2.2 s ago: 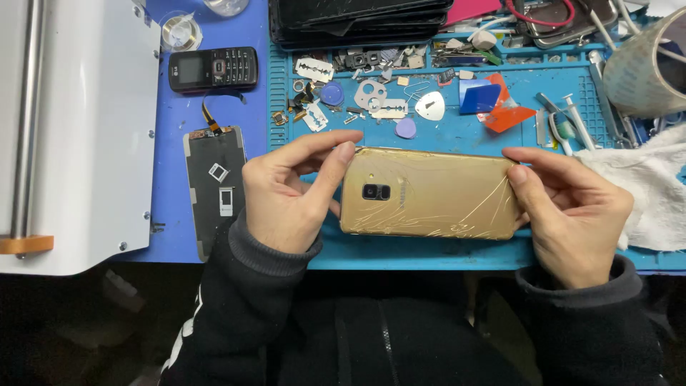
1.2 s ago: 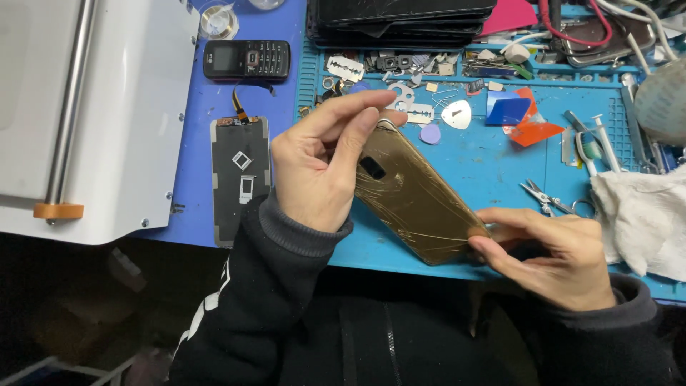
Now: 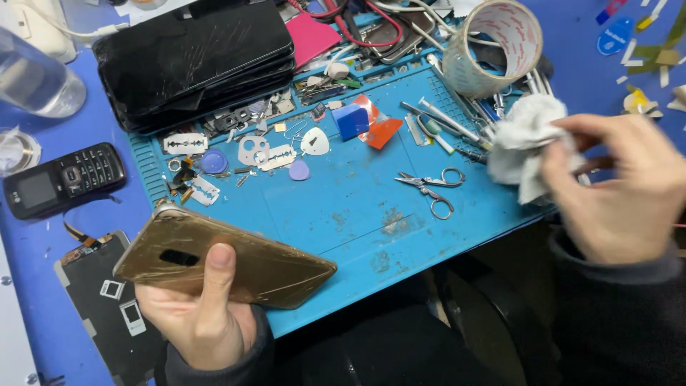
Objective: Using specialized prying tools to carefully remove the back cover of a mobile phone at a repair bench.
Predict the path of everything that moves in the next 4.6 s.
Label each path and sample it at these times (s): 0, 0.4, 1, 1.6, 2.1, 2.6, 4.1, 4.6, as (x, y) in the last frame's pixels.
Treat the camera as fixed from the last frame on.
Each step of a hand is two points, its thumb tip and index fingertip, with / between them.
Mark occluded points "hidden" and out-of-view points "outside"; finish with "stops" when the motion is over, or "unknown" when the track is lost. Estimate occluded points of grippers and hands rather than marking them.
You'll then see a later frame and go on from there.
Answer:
gold smartphone with cracked back: (227, 262) (230, 264) (188, 285) (172, 292) (216, 279) (214, 272) (214, 277) (211, 279)
white cloth: (527, 145) (536, 110) (414, 114) (414, 114) (604, 69) outside (556, 95) (556, 95)
roll of clear packing tape: (493, 48) (493, 48) (493, 48) (493, 48) (493, 48) (493, 48) (526, 10) (481, 21)
left hand: (222, 252)/(187, 235) (232, 256)/(189, 238) (155, 282)/(132, 264) (161, 291)/(118, 269) (194, 271)/(181, 248) (194, 262)/(189, 242) (194, 272)/(158, 247) (191, 276)/(158, 261)
right hand: (557, 145)/(567, 122) (537, 119)/(549, 101) (417, 116)/(387, 101) (540, 50)/(545, 4) (626, 94)/(634, 57) outside (567, 23)/(578, 10) (454, 109)/(472, 74)

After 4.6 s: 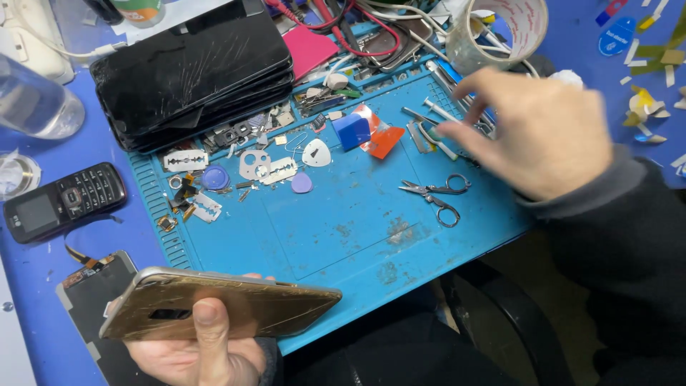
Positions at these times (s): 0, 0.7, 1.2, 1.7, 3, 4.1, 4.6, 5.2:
gold smartphone with cracked back: (220, 306) (225, 305) (223, 315) (217, 314) (266, 304) (259, 296) (248, 290) (226, 287)
razor blade with yellow tape: (420, 136) (419, 124) (410, 126) (434, 141) (344, 202) (351, 201) (330, 194) (306, 190)
left hand: (201, 305)/(165, 291) (211, 306)/(158, 288) (219, 299)/(186, 287) (209, 290)/(178, 279) (245, 270)/(219, 233) (235, 267)/(183, 240) (238, 265)/(184, 246) (227, 278)/(176, 254)
right hand: (453, 121)/(468, 86) (430, 135)/(450, 118) (409, 150)/(417, 132) (424, 181)/(421, 150) (329, 247)/(318, 212) (338, 228)/(347, 204) (305, 231)/(308, 215) (265, 228)/(261, 212)

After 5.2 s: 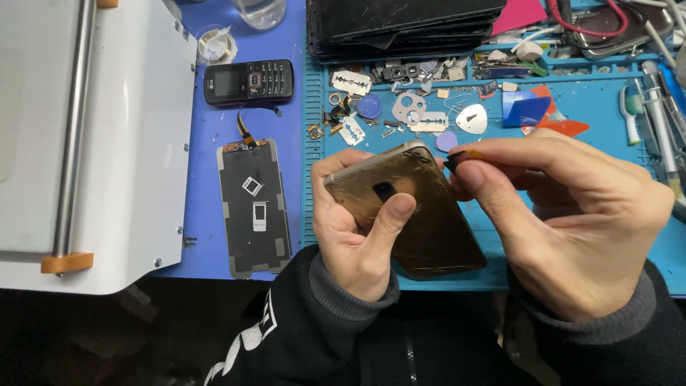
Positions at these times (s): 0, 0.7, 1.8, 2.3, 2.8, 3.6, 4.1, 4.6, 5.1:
razor blade with yellow tape: (459, 160) (462, 165) (466, 169) (466, 172) (465, 177) (464, 198) (467, 218) (458, 189) (455, 192)
left hand: (415, 202)/(372, 161) (423, 204)/(379, 163) (423, 208)/(381, 169) (424, 212)/(382, 172) (423, 211)/(384, 172) (413, 200)/(373, 164) (409, 196)/(366, 161) (395, 183)/(356, 151) (398, 188)/(361, 155)
right hand: (464, 173)/(474, 155) (471, 176)/(474, 160) (477, 180)/(477, 165) (475, 186)/(476, 172) (473, 190)/(474, 176) (473, 209)/(466, 200) (478, 226)/(472, 217) (462, 200)/(461, 192) (460, 203)/(460, 194)

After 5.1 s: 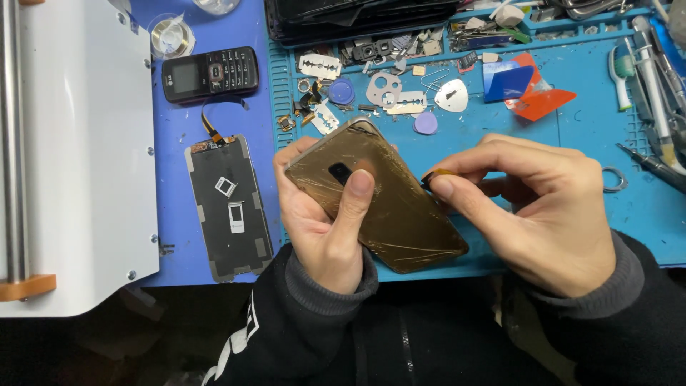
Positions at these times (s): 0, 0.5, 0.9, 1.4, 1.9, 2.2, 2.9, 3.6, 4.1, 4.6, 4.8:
razor blade with yellow tape: (432, 177) (435, 173) (430, 176) (430, 169) (435, 179) (437, 183) (438, 177) (439, 179) (440, 177) (448, 186) (447, 182)
left hand: (366, 180)/(325, 145) (368, 184)/(329, 147) (368, 181)/(329, 144) (372, 180)/(335, 146) (374, 180)/(335, 146) (377, 181)/(337, 145) (371, 174)/(333, 142) (381, 180)/(336, 140) stops
right hand: (438, 188)/(437, 179) (439, 186)/(441, 174) (438, 185)/(438, 177) (437, 182)/(434, 175) (448, 189)/(442, 183) (454, 190)/(448, 185) (446, 189)/(446, 184) (448, 188)/(449, 182) (450, 189)/(444, 184) (454, 197)/(455, 187) (453, 197)/(454, 187)

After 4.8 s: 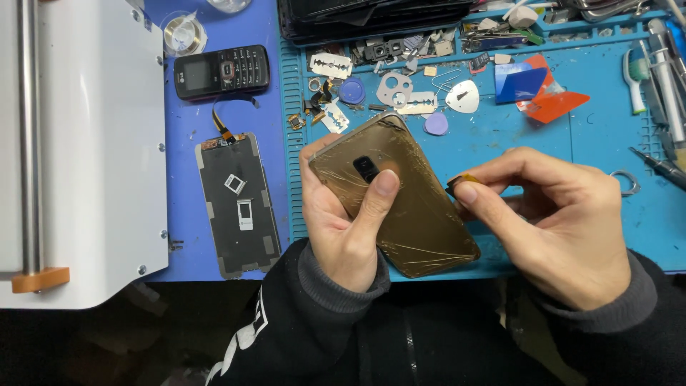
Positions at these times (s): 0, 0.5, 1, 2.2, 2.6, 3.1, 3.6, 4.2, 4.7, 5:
razor blade with yellow tape: (458, 182) (458, 183) (452, 183) (453, 181) (457, 187) (461, 195) (466, 212) (476, 226) (480, 237) (492, 224)
left hand: (392, 182)/(351, 141) (393, 183)/(351, 143) (393, 181)/(349, 141) (396, 186)/(356, 145) (395, 184)/(354, 145) (394, 186)/(353, 144) (391, 188)/(351, 150) (388, 183)/(348, 148) (379, 178)/(343, 146) (373, 177)/(342, 147)
right hand: (464, 198)/(465, 188) (465, 196)/(470, 186) (462, 197)/(464, 186) (458, 196)/(457, 191) (463, 202)/(463, 197) (466, 207)/(465, 203) (474, 222)/(470, 218) (480, 236)/(479, 236) (483, 249)/(480, 244) (490, 237)/(488, 230)

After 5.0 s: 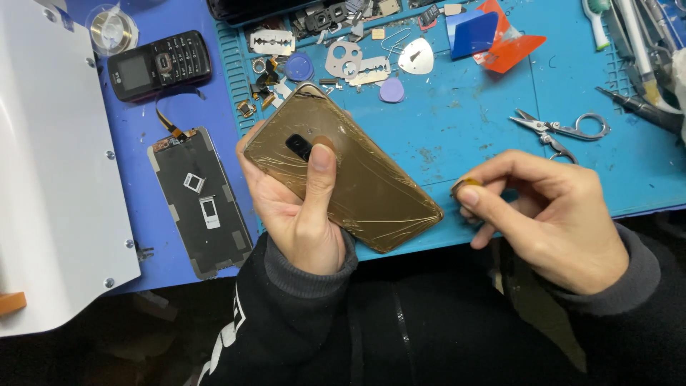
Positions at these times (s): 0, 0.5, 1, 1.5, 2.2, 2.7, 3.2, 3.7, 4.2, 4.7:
razor blade with yellow tape: (463, 187) (447, 194) (444, 196) (444, 192) (441, 196) (440, 202) (440, 195) stops
left hand: (322, 154)/(286, 124) (324, 154)/(285, 123) (319, 159)/(283, 125) (312, 159)/(277, 131) (312, 159)/(275, 132) (313, 159)/(279, 130) (309, 156)/(278, 130) (311, 157)/(280, 129) (308, 159)/(279, 132) (303, 158)/(278, 131)
right hand: (461, 201)/(460, 193) (451, 209)/(448, 200) (448, 208)/(444, 206) (445, 203)/(449, 195) (445, 206)/(445, 202) (451, 211)/(450, 203) (446, 205)/(445, 203) (443, 204)/(441, 200) (441, 206)/(441, 206) (442, 206)/(441, 198)

